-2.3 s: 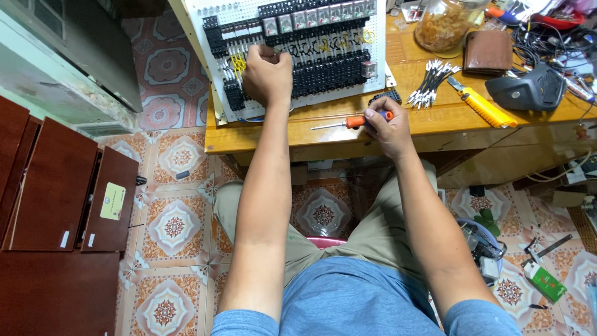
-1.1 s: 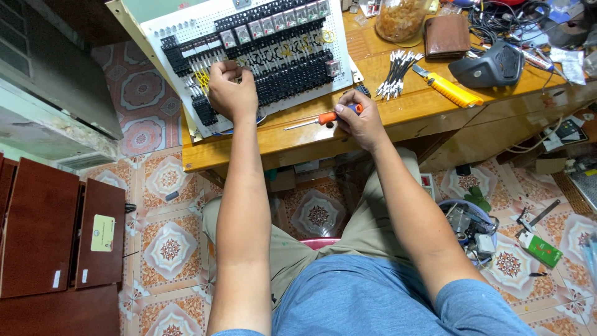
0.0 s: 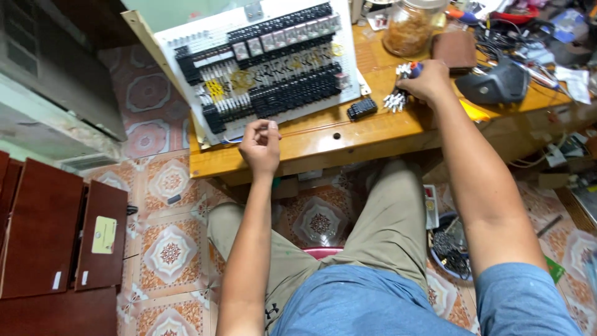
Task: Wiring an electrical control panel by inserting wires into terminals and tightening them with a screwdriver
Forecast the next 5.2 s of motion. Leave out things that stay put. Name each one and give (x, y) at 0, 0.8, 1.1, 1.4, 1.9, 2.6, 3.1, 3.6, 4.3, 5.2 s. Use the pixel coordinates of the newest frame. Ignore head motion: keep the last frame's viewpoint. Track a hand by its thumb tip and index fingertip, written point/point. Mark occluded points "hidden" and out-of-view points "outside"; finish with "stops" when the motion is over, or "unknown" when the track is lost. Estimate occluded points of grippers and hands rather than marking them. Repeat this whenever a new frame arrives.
orange and blue screwdriver: (416, 75) (427, 76) (441, 76) (437, 64) (364, 144) (362, 127) (352, 152) (354, 137) (359, 135) (352, 154)
left hand: (272, 123)/(270, 125) (269, 127)/(269, 130) (271, 128)/(271, 131) (273, 127)/(271, 129) (313, 140)/(306, 108) (324, 174)/(325, 160) (320, 154)/(316, 142) (327, 163)/(328, 161) (317, 154)/(316, 148) (312, 152)/(314, 146)
right hand: (395, 82)/(414, 79) (412, 82)/(420, 78) (422, 75)/(426, 68) (414, 64)/(419, 54) (353, 154)/(343, 139) (337, 130)/(341, 123) (327, 159)/(325, 155) (326, 146)/(332, 144) (332, 141)/(330, 134) (332, 150)/(321, 149)

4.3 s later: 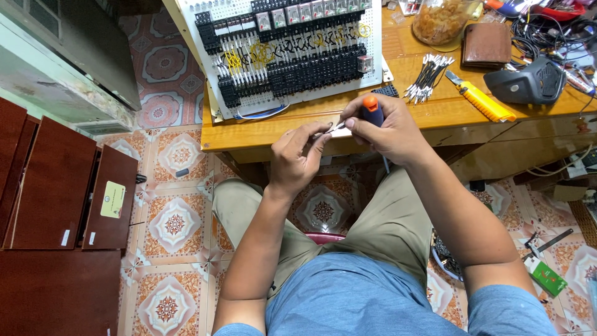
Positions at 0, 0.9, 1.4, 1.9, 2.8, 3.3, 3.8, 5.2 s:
orange and blue screwdriver: (375, 119) (366, 137) (365, 133) (361, 133) (354, 142) (354, 140) (360, 108) (365, 111)
short black wire with white ends: (328, 131) (327, 132) (324, 136) (332, 137) (313, 110) (317, 115) (261, 59) (269, 54)
left hand: (329, 133)/(329, 127) (324, 131)/(326, 126) (326, 135)/(327, 128) (336, 144)/(336, 139) (311, 116)/(314, 111) (316, 117)/(318, 112) (261, 61)/(262, 61) (261, 52)/(266, 49)
right hand: (346, 122)/(345, 115) (344, 131)/(334, 128) (338, 134)/(338, 130) (336, 135)/(332, 128) (325, 129)/(328, 129) (329, 129)/(330, 131) (337, 99)/(341, 100) (348, 102)/(349, 102)

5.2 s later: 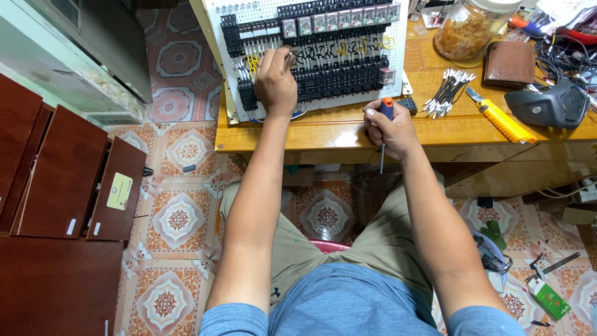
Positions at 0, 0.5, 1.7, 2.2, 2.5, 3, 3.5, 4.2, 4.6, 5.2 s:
orange and blue screwdriver: (385, 121) (385, 123) (332, 88) (315, 87) (313, 85) (308, 93) (306, 89) (303, 83) stops
right hand: (368, 111)/(369, 111) (367, 111)/(369, 112) (327, 90)/(342, 78) (314, 94)/(321, 82) (309, 93)/(316, 80) (301, 97)/(302, 82) (289, 92)/(301, 86) (283, 97)/(298, 87) (300, 87)/(291, 81) (295, 90)/(294, 86)

